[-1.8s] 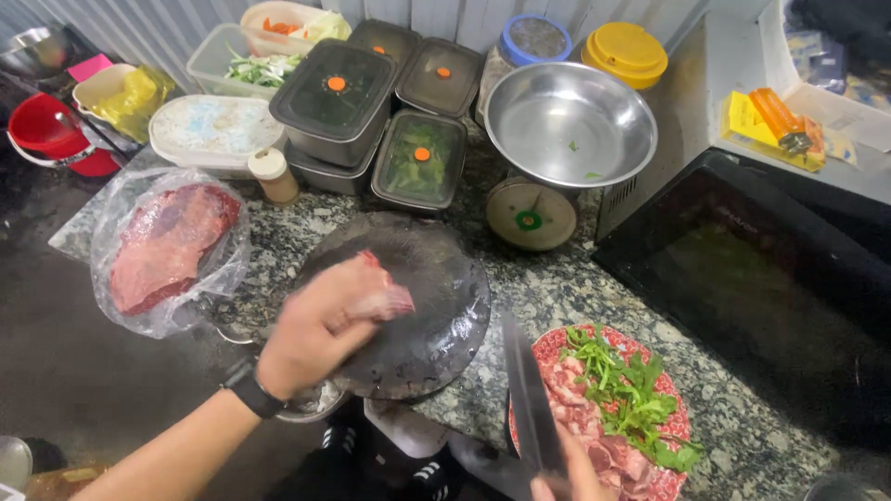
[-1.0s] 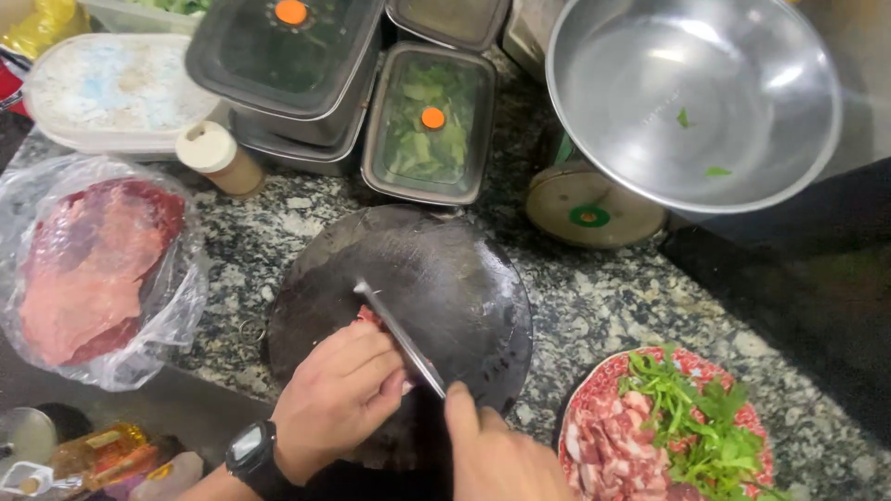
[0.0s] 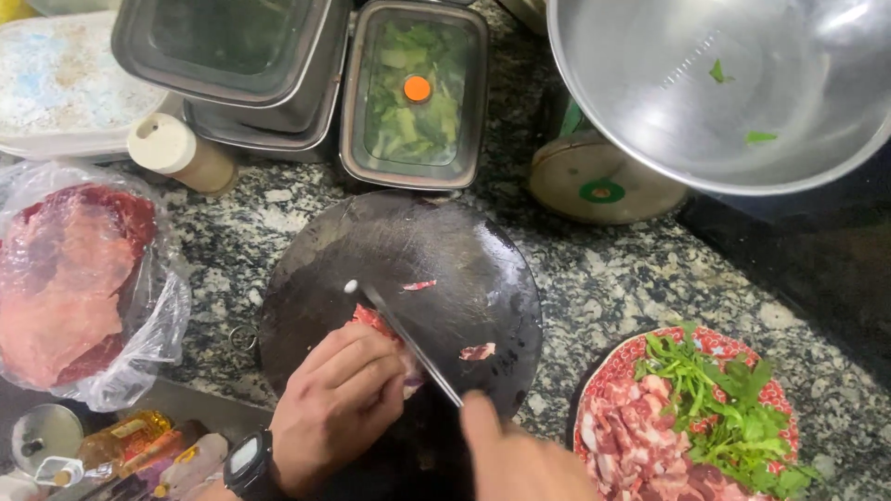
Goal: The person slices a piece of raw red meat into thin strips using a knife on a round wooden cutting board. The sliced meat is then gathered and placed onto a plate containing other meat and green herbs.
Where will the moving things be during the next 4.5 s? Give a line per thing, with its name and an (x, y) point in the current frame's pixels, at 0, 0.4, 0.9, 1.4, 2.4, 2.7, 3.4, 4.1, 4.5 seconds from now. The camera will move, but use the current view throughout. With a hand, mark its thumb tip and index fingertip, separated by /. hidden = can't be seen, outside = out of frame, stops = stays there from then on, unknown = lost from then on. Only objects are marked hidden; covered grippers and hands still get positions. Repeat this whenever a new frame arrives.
kitchen knife: (420, 356) (394, 347) (451, 349) (369, 321) (428, 353) (401, 346) (387, 342) (361, 313) (352, 302)
piece of raw red meat: (384, 342) (374, 341) (386, 346) (368, 340) (381, 358) (378, 360) (378, 349) (363, 345) (360, 350)
left hand: (399, 366)/(403, 373) (394, 366)/(403, 366) (396, 367)/(391, 375) (386, 353)/(389, 371) (387, 372)/(385, 379) (387, 369)/(389, 376) (383, 360)/(382, 374) stops
right hand: (476, 464)/(466, 411) (442, 414)/(435, 374) (459, 463)/(447, 403) (442, 410)/(434, 372) (502, 463)/(489, 436) (477, 446)/(462, 412) (455, 447)/(444, 396) (436, 400)/(423, 383) (425, 387)/(412, 365)

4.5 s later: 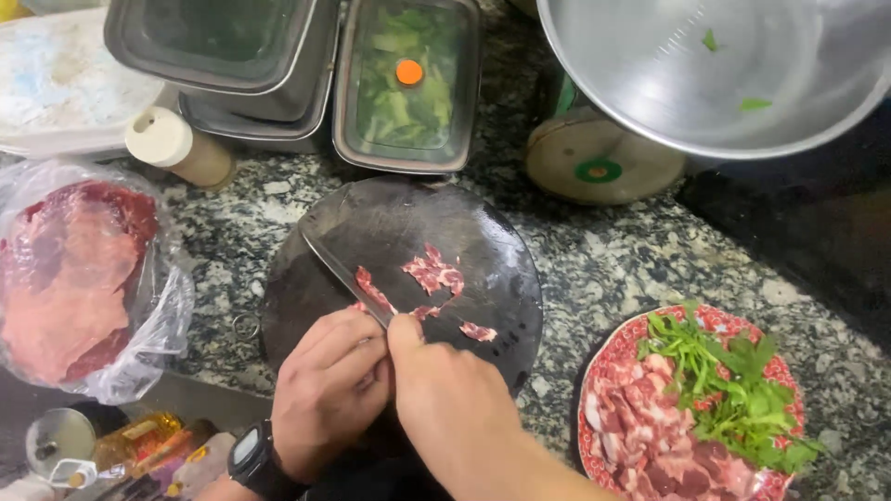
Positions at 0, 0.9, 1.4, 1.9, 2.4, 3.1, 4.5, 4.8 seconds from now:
kitchen knife: (356, 288) (392, 315) (411, 352) (397, 327) (360, 292) (404, 352) (405, 321) (413, 366)
piece of raw red meat: (365, 334) (386, 331) (390, 327) (384, 329) (369, 333) (387, 339) stops
right hand: (430, 370)/(417, 350) (472, 417)/(454, 383) (478, 456)/(472, 409) (444, 390)/(432, 382) (432, 377)/(416, 342) (462, 475)/(464, 439) (472, 430)/(462, 405) (452, 463)/(456, 425)

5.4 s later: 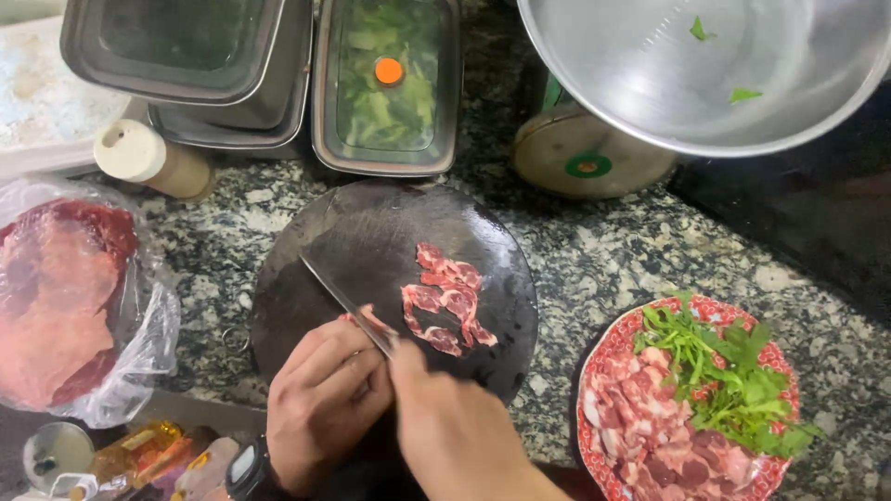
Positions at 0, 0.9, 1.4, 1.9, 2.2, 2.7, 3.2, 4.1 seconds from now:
kitchen knife: (355, 312) (396, 365) (403, 371) (359, 324) (399, 321) (362, 323) (372, 347) (417, 396)
piece of raw red meat: (362, 341) (379, 350) (375, 350) (360, 354) (372, 355) (359, 350) (369, 347) (365, 354)
left hand: (374, 349)/(383, 368) (383, 356)/(386, 368) (384, 358)/(386, 370) (374, 363)/(381, 377) (379, 368)/(381, 377) (377, 368)/(382, 376) (385, 363)/(386, 365) (379, 369)/(381, 377)
right hand: (431, 404)/(417, 395) (455, 472)/(449, 434) (445, 453)/(438, 414) (431, 412)/(421, 397) (464, 433)/(460, 409) (433, 416)/(423, 404) (444, 462)/(442, 428) (441, 465)/(441, 434)

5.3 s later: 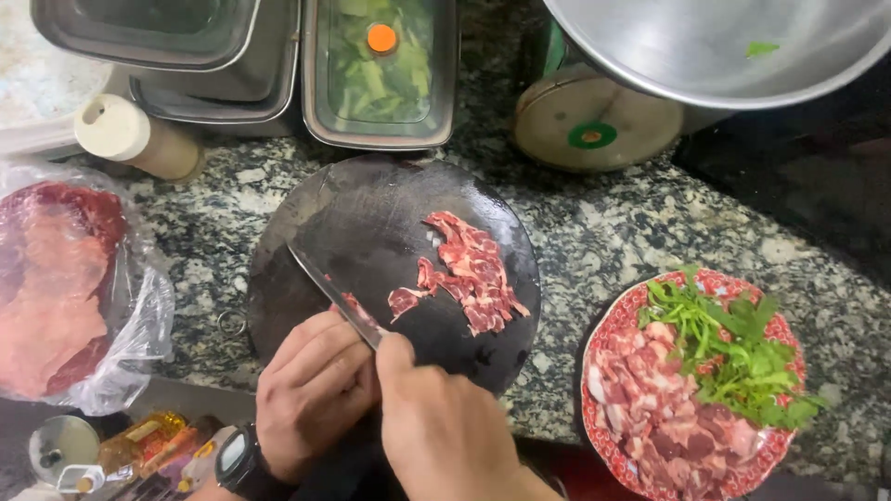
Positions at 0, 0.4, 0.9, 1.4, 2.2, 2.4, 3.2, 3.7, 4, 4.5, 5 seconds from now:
kitchen knife: (344, 305) (332, 283) (426, 308) (378, 311) (343, 308) (398, 369) (470, 313) (488, 329) (478, 345) (525, 354) (508, 374)
piece of raw red meat: (351, 328) (344, 332) (357, 335) (352, 337) (350, 325) (359, 329) (350, 341) (343, 372) (343, 372) (340, 371) (342, 488)
pile of thin meat slices: (472, 271) (472, 271) (472, 271) (472, 271) (472, 271) (472, 271) (464, 275) (462, 279) (454, 277) stops
left hand: (361, 339)/(377, 348) (355, 344)/(368, 357) (367, 358)/(364, 361) (360, 355)/(367, 363) (353, 345)/(371, 352) (358, 347)/(371, 354) (362, 353)/(360, 372) (424, 276)/(416, 264) (381, 282)/(380, 268) (362, 338)/(340, 280) (366, 438)/(360, 387)
right hand: (419, 389)/(410, 386) (401, 373)/(396, 364) (474, 422)/(476, 402) (442, 402)/(434, 384) (416, 402)/(409, 394) (427, 418)/(420, 393) (496, 402)/(510, 388) (494, 412)/(511, 397) (488, 422)/(507, 409) (523, 441)/(548, 402) (443, 499)/(484, 402)

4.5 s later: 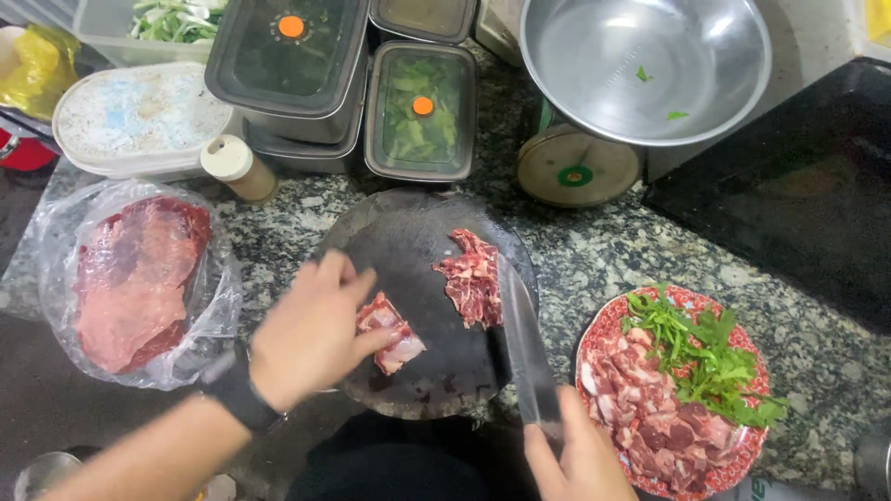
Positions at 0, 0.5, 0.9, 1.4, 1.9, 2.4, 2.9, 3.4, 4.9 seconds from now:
kitchen knife: (529, 355) (517, 347) (505, 340) (516, 336) (521, 363) (531, 365) (420, 375) (443, 395) (445, 360)
piece of raw red meat: (388, 334) (401, 394) (414, 432) (363, 386) (388, 380) (396, 371) (378, 385) (360, 385) (325, 398)
small square chunk of raw meat: hidden hidden hidden hidden hidden hidden hidden (411, 337) (427, 299)
left hand: (397, 325)/(381, 280) (405, 392)/(401, 351) (403, 415)/(411, 376) (404, 430)/(406, 367) (399, 346)/(384, 350) (389, 368)/(407, 341) (373, 400)/(383, 384) (364, 373)/(374, 356) (353, 385)/(361, 368)
right hand: (528, 429)/(549, 398) (465, 447)/(497, 375) (446, 426)/(481, 373) (468, 411)/(496, 372) (527, 443)/(523, 410) (530, 452)/(525, 400) (467, 447)/(477, 434) (485, 470)/(503, 466) (476, 434)/(490, 430)

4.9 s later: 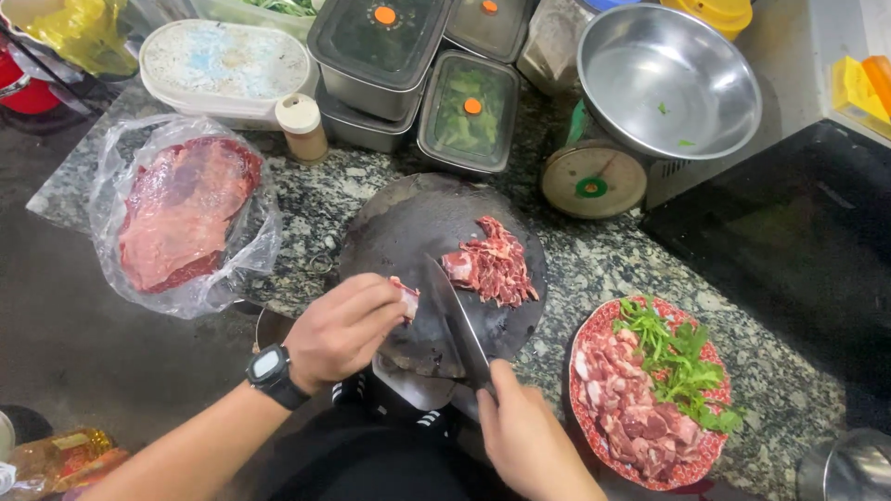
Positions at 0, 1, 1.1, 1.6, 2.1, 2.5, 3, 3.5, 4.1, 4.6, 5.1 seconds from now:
kitchen knife: (461, 328) (403, 292) (405, 296) (413, 317) (433, 302) (421, 309) (379, 263) (415, 301) (393, 291) (448, 298) (418, 322)
piece of raw red meat: (401, 302) (412, 286) (411, 285) (408, 285) (408, 288) (407, 287) stops
left hand: (400, 318)/(406, 306) (402, 297)/(413, 300) (401, 296)/(412, 300) (403, 301)/(410, 302) (398, 299)/(409, 302) (400, 299)/(410, 302) (395, 299)/(402, 302) (413, 297)/(410, 293) (408, 301)/(407, 303) stops
right hand: (482, 397)/(494, 396) (459, 371)/(447, 347) (464, 379)/(451, 360) (472, 410)/(462, 373) (458, 354)/(465, 353) (474, 378)/(469, 372) (432, 336)/(422, 328) (474, 376)/(464, 368) (460, 361)/(446, 353) (480, 358)/(489, 362) (464, 380)/(452, 367)

